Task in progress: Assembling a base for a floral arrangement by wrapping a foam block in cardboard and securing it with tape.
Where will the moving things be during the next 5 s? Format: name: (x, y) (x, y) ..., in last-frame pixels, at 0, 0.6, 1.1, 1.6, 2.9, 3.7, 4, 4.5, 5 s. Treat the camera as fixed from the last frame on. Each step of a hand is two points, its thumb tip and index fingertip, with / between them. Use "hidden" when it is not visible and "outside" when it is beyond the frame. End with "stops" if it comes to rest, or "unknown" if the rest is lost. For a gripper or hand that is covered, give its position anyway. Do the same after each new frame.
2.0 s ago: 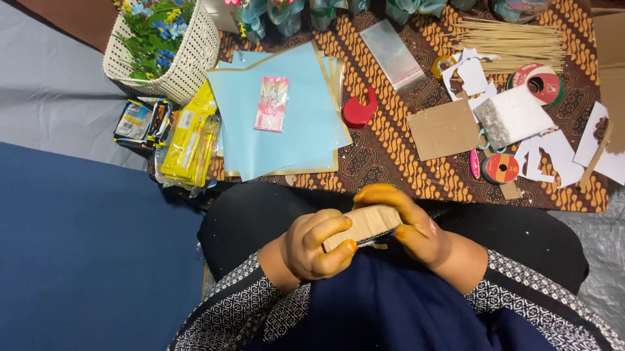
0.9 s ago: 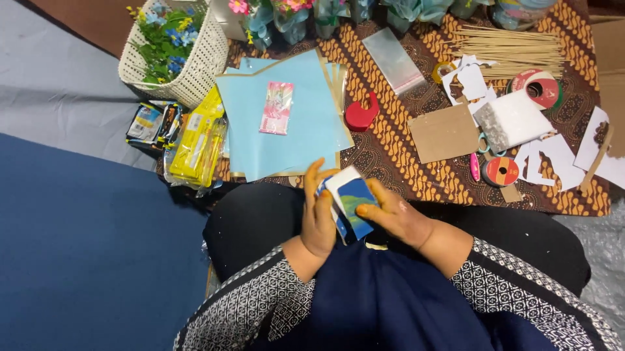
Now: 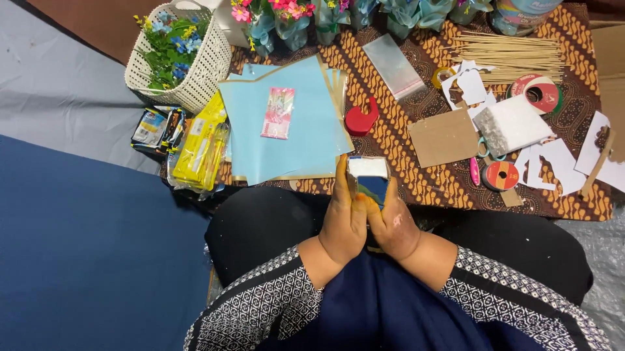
foam block wrapped in blue and brown cardboard: (368, 179) (367, 187) (379, 181) (378, 175) (370, 171) (375, 170) stops
left hand: (362, 194)/(342, 156) (368, 173)/(367, 154) (379, 177)/(376, 168) (382, 169)/(376, 160) (364, 179)/(375, 164) (376, 192)/(377, 166) (373, 176)/(377, 164) (373, 174)/(379, 165) (375, 176)/(378, 170)
right hand: (364, 201)/(374, 185) (388, 188)/(399, 153) (388, 190)/(388, 170) (385, 186)/(387, 172) (378, 180)/(381, 164) (379, 179)/(380, 169) (377, 179)/(378, 166) (378, 178)/(378, 164) (386, 156)/(386, 144)

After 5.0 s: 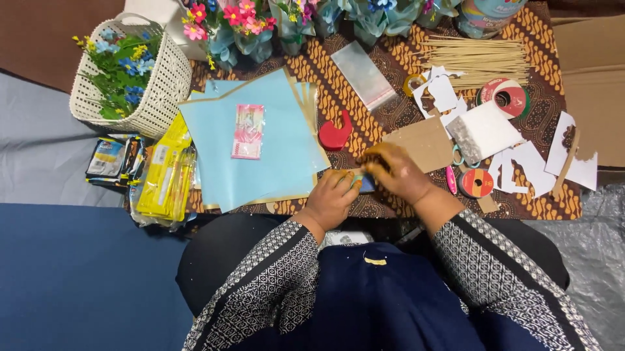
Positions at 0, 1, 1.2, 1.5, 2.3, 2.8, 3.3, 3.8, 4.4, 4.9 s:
red tape dispenser: (334, 133) (339, 139) (370, 140) (389, 169) (397, 178) (394, 173) (394, 171) (391, 177) (392, 169) (368, 160)
right hand: (367, 166)/(366, 152) (353, 129)/(361, 125) (386, 138)/(401, 111) (403, 185)/(413, 163) (404, 194)/(416, 176) (402, 193)/(408, 177) (405, 186)/(408, 181) (405, 189)/(404, 179) (403, 176)/(408, 179) (381, 169)/(386, 163)

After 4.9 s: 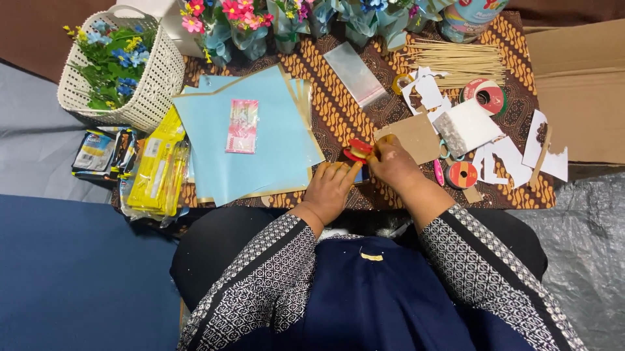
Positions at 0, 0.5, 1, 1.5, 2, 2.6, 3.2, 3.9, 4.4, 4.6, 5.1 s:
red tape dispenser: (359, 151) (362, 151) (360, 147) (366, 148) (367, 147) (371, 152) (384, 160) (384, 179) (375, 189) stops
left hand: (354, 181)/(362, 162) (353, 179)/(363, 161) (353, 177)/(361, 159) (354, 177)/(359, 162) (353, 178)/(358, 165) (354, 179)/(361, 160) (356, 179)/(357, 178) (373, 194)/(367, 161) (376, 199)/(371, 169) stops
right hand: (372, 160)/(376, 155) (376, 165)/(374, 166) (374, 164)/(372, 163) (376, 165)/(375, 168) (381, 157)/(381, 161) (388, 149)/(390, 158) (403, 159)/(401, 156) (399, 177)/(396, 167) (394, 191)/(399, 186) (411, 188)/(412, 187) (405, 186)/(406, 186)

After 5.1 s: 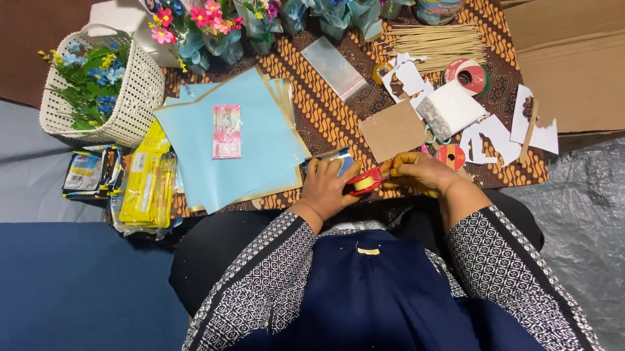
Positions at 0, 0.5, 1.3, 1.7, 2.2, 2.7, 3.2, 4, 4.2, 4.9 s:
red tape dispenser: (365, 182) (366, 186) (365, 186) (365, 187) (395, 134) (380, 117) stops
left hand: (364, 194)/(358, 162) (364, 196)/(357, 168) (362, 197)/(357, 168) (362, 195)/(354, 169) (340, 184)/(347, 175) (340, 180)/(349, 172) (340, 181)/(342, 176) (337, 174)/(340, 169) (338, 174)/(342, 170) (334, 172)/(341, 161)
right hand: (393, 175)/(393, 174) (404, 176)/(407, 176) (393, 186)/(405, 143) (383, 189)/(381, 153) (408, 142)/(424, 118) (364, 157)/(354, 133) (335, 152)/(311, 135) (343, 174)/(333, 150) (343, 176)/(335, 151) (347, 176)/(339, 149)

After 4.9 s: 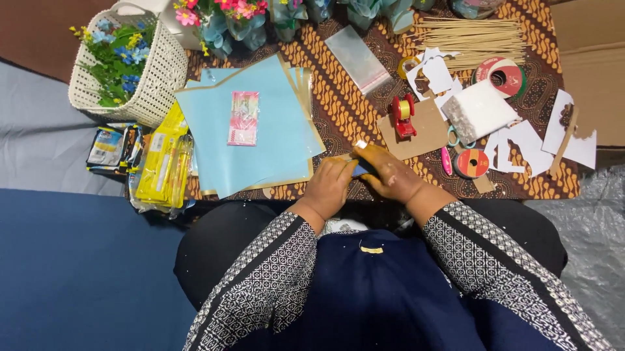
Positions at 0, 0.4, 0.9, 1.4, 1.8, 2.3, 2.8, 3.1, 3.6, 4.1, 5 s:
left hand: (349, 172)/(357, 161) (358, 172)/(355, 166) (360, 172)/(356, 167) (357, 170)/(357, 166) (359, 171)/(356, 167) (361, 171)/(357, 166) (359, 172)/(355, 169) (360, 172)/(357, 167) (359, 176)/(364, 173) (357, 182)/(363, 180) (363, 184)/(359, 184)
right hand: (361, 176)/(356, 148) (363, 179)/(359, 147) (380, 162)/(379, 151) (373, 177)/(372, 175) (369, 181)/(369, 176) (371, 172)/(368, 174) (369, 168)/(366, 165) (381, 187)/(376, 180) (375, 190)/(373, 184) (378, 196)/(374, 190) (375, 194)/(377, 187)

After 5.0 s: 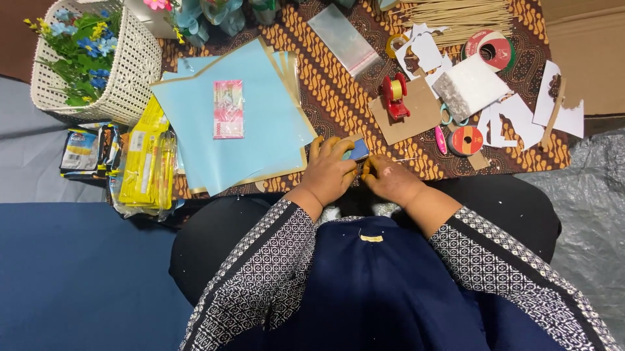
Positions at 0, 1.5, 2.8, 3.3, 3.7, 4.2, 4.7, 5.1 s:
left hand: (355, 170)/(350, 169) (355, 171)/(349, 170) (350, 160)/(350, 160) (353, 157)/(349, 156) (351, 158)/(356, 146) stops
right hand: (367, 179)/(368, 172) (366, 173)/(369, 167) (360, 159)/(360, 157) (356, 158)/(355, 158) (357, 156)/(356, 157) (375, 164)/(370, 170) (355, 165)/(355, 165) (358, 169)/(357, 165)

